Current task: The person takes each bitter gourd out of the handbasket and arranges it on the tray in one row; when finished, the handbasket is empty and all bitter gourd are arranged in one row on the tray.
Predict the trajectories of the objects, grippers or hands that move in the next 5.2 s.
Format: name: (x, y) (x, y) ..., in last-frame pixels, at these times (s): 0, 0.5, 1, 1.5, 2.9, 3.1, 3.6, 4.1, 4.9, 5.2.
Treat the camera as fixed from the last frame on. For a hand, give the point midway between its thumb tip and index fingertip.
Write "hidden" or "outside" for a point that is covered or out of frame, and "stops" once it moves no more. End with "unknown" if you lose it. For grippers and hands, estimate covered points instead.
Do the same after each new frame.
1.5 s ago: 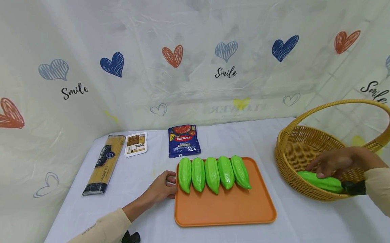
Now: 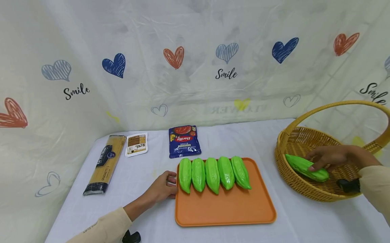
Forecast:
green bitter gourd: (308, 168) (309, 160) (311, 158) (317, 160) (280, 163) (272, 159) (262, 163) (258, 159) (259, 161) (258, 164)
right hand: (315, 165) (318, 157) (319, 154) (325, 155) (287, 158) (280, 154) (274, 156) (265, 147) (259, 147) (256, 152)

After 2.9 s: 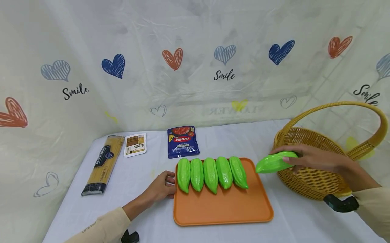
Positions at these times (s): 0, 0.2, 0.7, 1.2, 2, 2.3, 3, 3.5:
green bitter gourd: (277, 162) (269, 159) (259, 162) (256, 159) (257, 160) (256, 164) (251, 170) hidden
right hand: (284, 158) (277, 153) (271, 156) (262, 147) (257, 147) (254, 152) (249, 158) unknown

